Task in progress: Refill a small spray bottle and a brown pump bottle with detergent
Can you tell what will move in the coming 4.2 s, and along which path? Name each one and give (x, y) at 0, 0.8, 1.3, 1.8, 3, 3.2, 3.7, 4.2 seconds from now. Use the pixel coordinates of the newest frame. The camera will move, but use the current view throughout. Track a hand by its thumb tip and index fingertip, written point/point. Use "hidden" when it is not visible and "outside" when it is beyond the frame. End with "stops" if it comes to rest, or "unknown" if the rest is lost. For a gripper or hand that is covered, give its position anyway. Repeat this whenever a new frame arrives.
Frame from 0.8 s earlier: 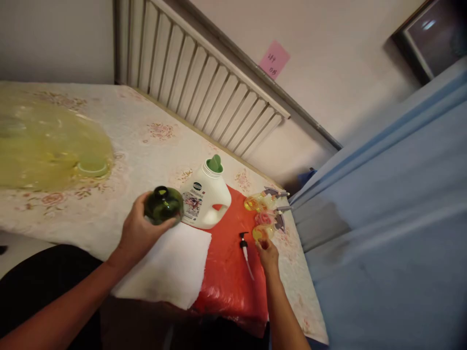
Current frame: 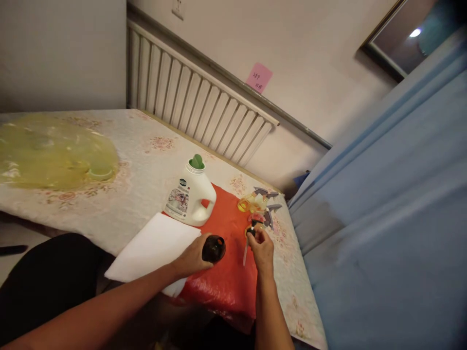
dark brown-green round bottle: (213, 249) (213, 251) (212, 251) (211, 252) (212, 251) (213, 250) (229, 236) (241, 210)
black pump head with tube: (250, 233) (237, 229) (226, 239) (225, 242) (222, 243) (222, 243) (245, 226) (248, 204)
left hand: (210, 263)/(215, 236) (210, 266)/(213, 236) (209, 265)/(213, 236) (211, 265)/(213, 238) (207, 269)/(210, 233) (201, 259)/(208, 236) (188, 248)/(194, 246) (187, 247)/(194, 243)
right hand: (248, 232)/(250, 231) (233, 231)/(236, 230) (223, 244)/(224, 239) (220, 246)/(222, 240) (208, 258)/(220, 237) (205, 259)/(222, 237) (228, 235)/(239, 228) (235, 208)/(247, 207)

